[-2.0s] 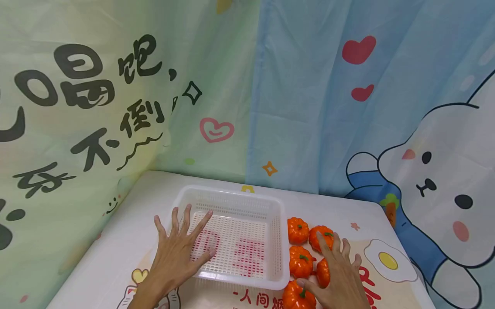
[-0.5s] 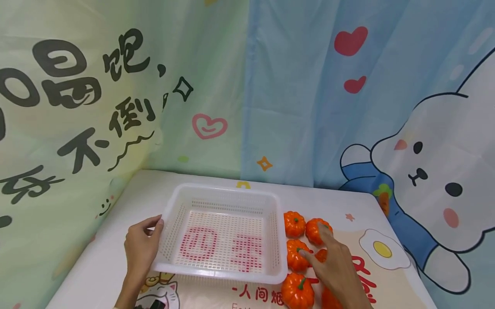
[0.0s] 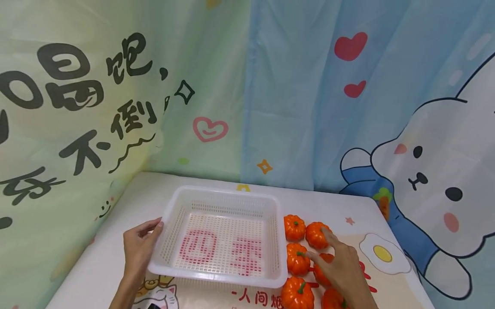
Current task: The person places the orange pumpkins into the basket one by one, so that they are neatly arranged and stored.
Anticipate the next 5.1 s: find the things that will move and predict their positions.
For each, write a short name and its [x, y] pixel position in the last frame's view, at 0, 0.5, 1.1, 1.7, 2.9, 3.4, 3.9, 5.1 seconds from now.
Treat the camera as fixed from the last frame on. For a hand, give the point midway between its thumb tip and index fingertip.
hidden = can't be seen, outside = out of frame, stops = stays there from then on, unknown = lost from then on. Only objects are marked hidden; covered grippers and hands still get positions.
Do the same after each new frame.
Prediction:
right hand: [318, 238] [310, 234] [305, 227] [304, 226] [301, 224] [303, 223] [299, 222] [295, 223]

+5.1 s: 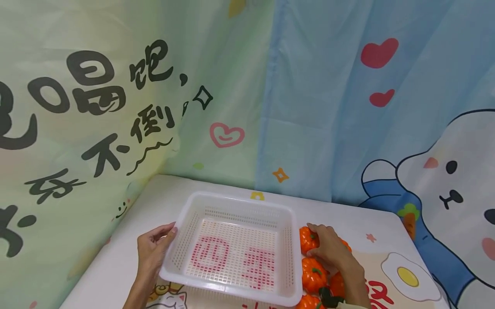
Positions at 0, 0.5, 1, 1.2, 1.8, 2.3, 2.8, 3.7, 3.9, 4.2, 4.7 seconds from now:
small orange pumpkin: [309, 239] [310, 240] [312, 239] [313, 240] [315, 242] [319, 243] [319, 244] [313, 244] [313, 246] [309, 248] [300, 250]
right hand: [310, 236] [311, 236] [315, 236] [315, 237] [319, 239] [322, 240] [322, 241] [318, 243] [317, 245] [313, 246] [304, 247]

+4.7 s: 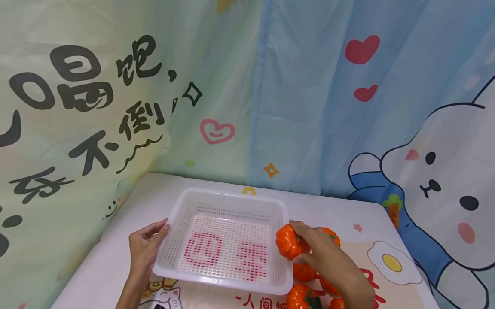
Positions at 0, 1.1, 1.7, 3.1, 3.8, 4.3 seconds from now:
small orange pumpkin: [291, 241] [270, 248] [256, 248] [216, 255] [200, 255] [196, 256]
right hand: [295, 239] [275, 245] [260, 245] [222, 252] [208, 251] [203, 252]

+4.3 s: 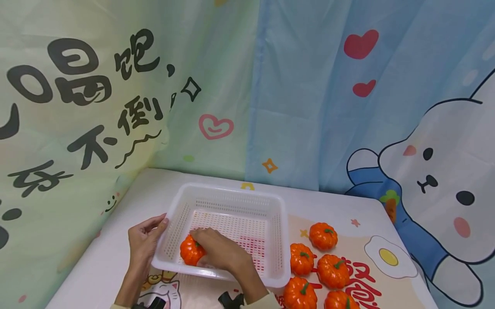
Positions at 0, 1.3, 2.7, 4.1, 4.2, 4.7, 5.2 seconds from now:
right hand: [202, 246] [194, 252] [227, 224] [292, 213] [297, 213] [310, 219] [318, 224]

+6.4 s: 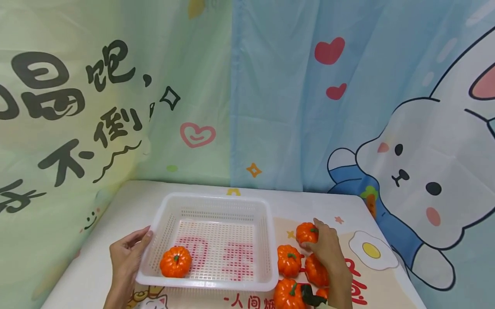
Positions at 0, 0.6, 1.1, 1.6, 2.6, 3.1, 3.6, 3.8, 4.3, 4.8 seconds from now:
small orange pumpkin: [308, 234] [308, 233] [307, 233] [306, 232] [302, 234] [297, 231] [288, 229] [284, 228] [274, 225] [264, 225]
right hand: [312, 228] [312, 228] [311, 229] [310, 229] [307, 228] [303, 225] [296, 221] [292, 221] [285, 219] [276, 219]

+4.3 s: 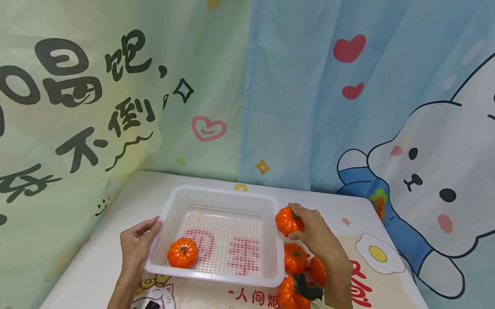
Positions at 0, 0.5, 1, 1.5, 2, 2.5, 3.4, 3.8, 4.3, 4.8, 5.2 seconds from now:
small orange pumpkin: [289, 221] [279, 222] [268, 222] [259, 222] [248, 222] [237, 223] [220, 221] [213, 221] [207, 220] [202, 219] [194, 220]
right hand: [292, 218] [284, 217] [272, 218] [263, 218] [253, 220] [242, 220] [226, 220] [219, 219] [213, 219] [208, 218] [201, 218]

